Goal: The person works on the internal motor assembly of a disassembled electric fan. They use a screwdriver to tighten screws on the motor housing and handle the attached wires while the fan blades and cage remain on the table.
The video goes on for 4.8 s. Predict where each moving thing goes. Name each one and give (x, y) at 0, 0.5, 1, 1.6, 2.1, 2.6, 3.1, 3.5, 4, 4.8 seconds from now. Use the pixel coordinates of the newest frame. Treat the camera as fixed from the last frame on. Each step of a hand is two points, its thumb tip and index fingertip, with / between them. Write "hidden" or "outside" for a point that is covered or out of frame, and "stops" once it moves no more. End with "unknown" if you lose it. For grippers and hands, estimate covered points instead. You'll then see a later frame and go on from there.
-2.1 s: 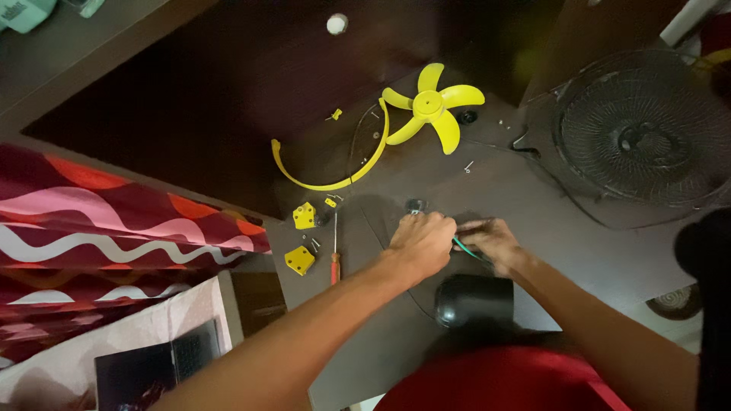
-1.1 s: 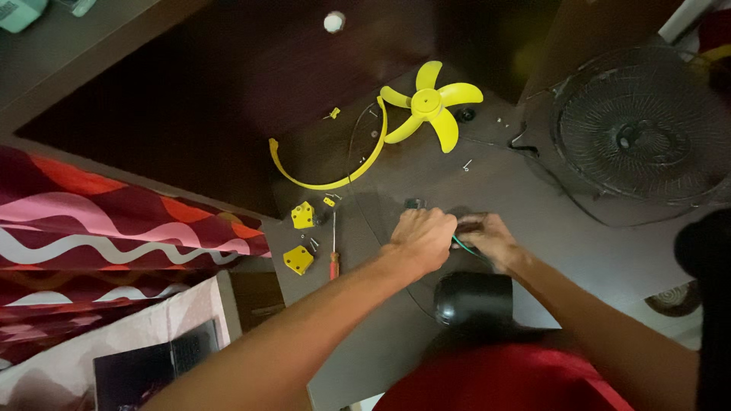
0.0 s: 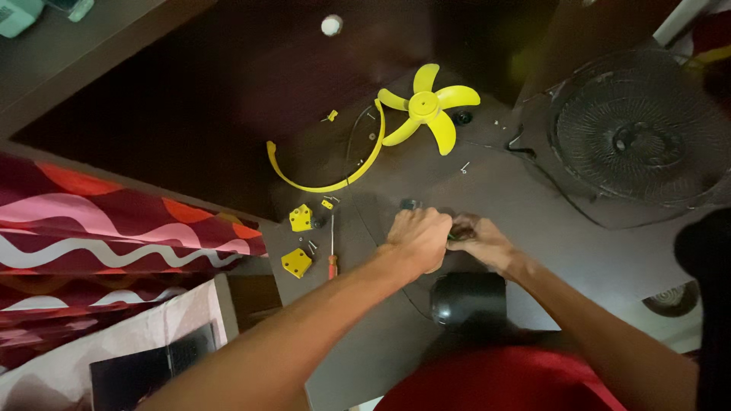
metal fan motor with wires: (450, 237) (441, 248) (431, 250) (433, 249) (434, 249) (433, 249) (431, 250) (431, 251) (430, 255) (424, 257)
left hand: (432, 245)/(433, 240) (426, 245)/(432, 238) (427, 228)/(433, 223) (435, 236)/(431, 229) (429, 227)/(429, 223) (434, 229)/(436, 226) (431, 229)/(433, 225) (429, 225)/(430, 224) (428, 237)/(434, 231) (432, 238)/(434, 227)

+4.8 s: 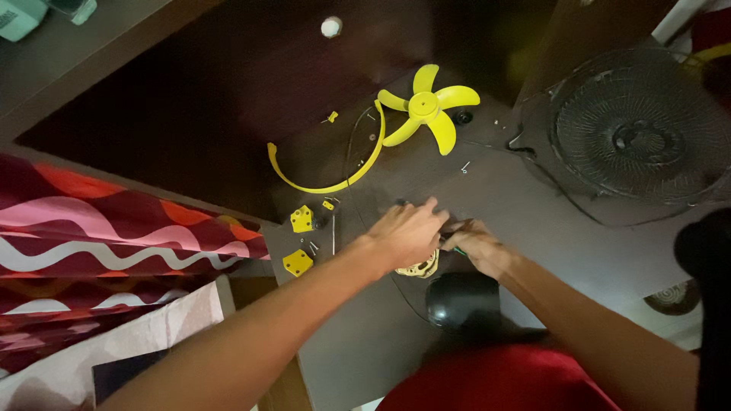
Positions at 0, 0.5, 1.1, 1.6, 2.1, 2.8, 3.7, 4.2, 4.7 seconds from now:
left hand: (431, 237)/(433, 226) (420, 235)/(423, 231) (429, 225)/(420, 221) (421, 230)/(427, 225) (419, 235)/(435, 208) (433, 223)/(420, 221) (426, 224)/(414, 216) (417, 235)/(426, 229) (420, 239)/(429, 225)

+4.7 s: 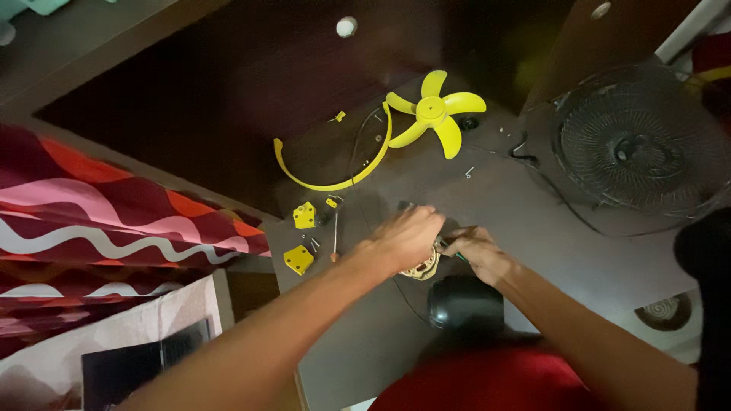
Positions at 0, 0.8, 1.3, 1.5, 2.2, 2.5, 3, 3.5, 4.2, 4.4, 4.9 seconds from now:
left hand: (425, 241)/(434, 227) (433, 243)/(437, 231) (436, 226)/(433, 210) (426, 240)/(426, 235) (434, 241)/(438, 240) (433, 243)/(439, 240) (429, 217)/(423, 222) (427, 235)/(421, 224) (419, 252)/(426, 252) (423, 247)/(428, 249) (427, 235)/(416, 236)

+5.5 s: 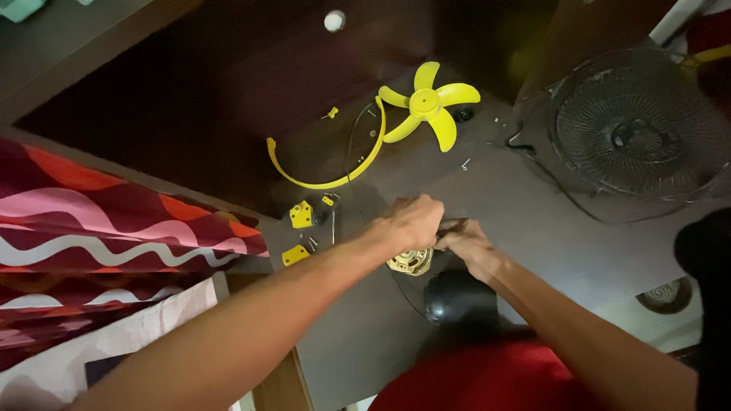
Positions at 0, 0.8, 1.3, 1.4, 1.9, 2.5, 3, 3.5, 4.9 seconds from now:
metal fan motor with wires: (412, 256) (413, 253) (402, 246) (400, 248) (397, 249) (399, 248) (396, 252) stops
left hand: (427, 240)/(428, 229) (415, 235)/(415, 231) (386, 235)/(390, 234) (383, 235)/(385, 236) (393, 237)/(372, 239) (373, 249)/(382, 245) (378, 244)/(376, 255) (383, 234)/(381, 242) (378, 234)/(374, 245)
right hand: (438, 246)/(429, 233) (434, 237)/(430, 230) (409, 240)/(405, 213) (403, 248)/(401, 214) (396, 253)/(401, 215) (397, 250)/(408, 211) (396, 255)/(404, 212) (391, 252)/(402, 211) (389, 253)/(398, 215)

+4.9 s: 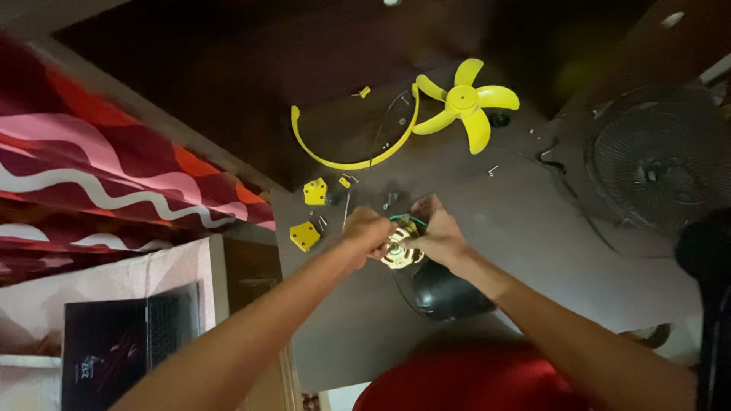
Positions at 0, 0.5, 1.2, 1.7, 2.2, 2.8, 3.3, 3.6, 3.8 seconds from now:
metal fan motor with wires: (403, 243) (400, 245) (393, 249) (393, 250) (392, 246) (392, 243) (397, 248) (422, 242) (427, 239)
yellow tester screwdriver with red cap: (378, 248) (379, 242) (375, 250) (371, 241) hidden hidden hidden (361, 227) (363, 214)
left hand: (393, 226)/(387, 236) (391, 230)/(387, 238) (380, 247)/(377, 249) (378, 244)/(377, 251) (372, 251)/(373, 240) (370, 269)/(378, 249) (364, 283)/(376, 253) (361, 236)/(357, 222) (363, 230)/(351, 210)
right hand: (402, 247)/(416, 210) (396, 248)/(409, 212) (389, 257)/(409, 217) (390, 257)/(404, 225) (387, 253)/(401, 225) (393, 249)/(401, 221) (393, 257)/(403, 225) (418, 247)/(434, 220) (420, 245)/(437, 217)

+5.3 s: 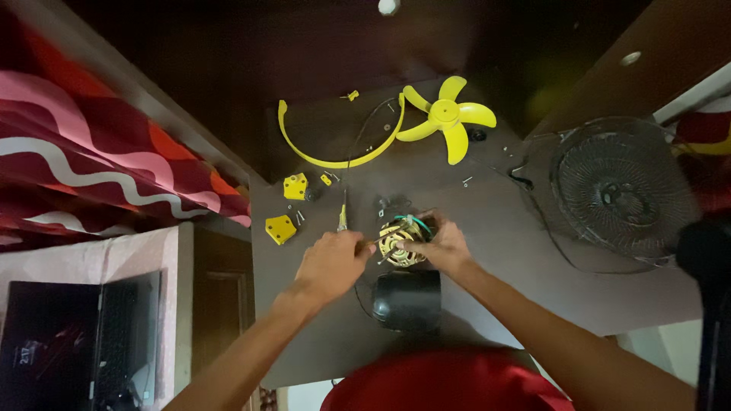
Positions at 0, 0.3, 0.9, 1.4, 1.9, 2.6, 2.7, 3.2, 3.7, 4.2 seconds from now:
orange-handled screwdriver: (367, 244) (368, 244) (361, 254) (362, 255) (368, 264) (372, 260) (372, 259) (374, 264) (378, 268) (373, 261)
left hand: (373, 245)/(367, 248) (372, 246)/(366, 260) (359, 252)/(369, 271) (358, 249)/(364, 263) (366, 248)/(366, 275) (371, 257)/(360, 269) (372, 255)/(358, 262) (373, 256)/(365, 265) (366, 267)/(361, 268) (378, 256)/(380, 262)

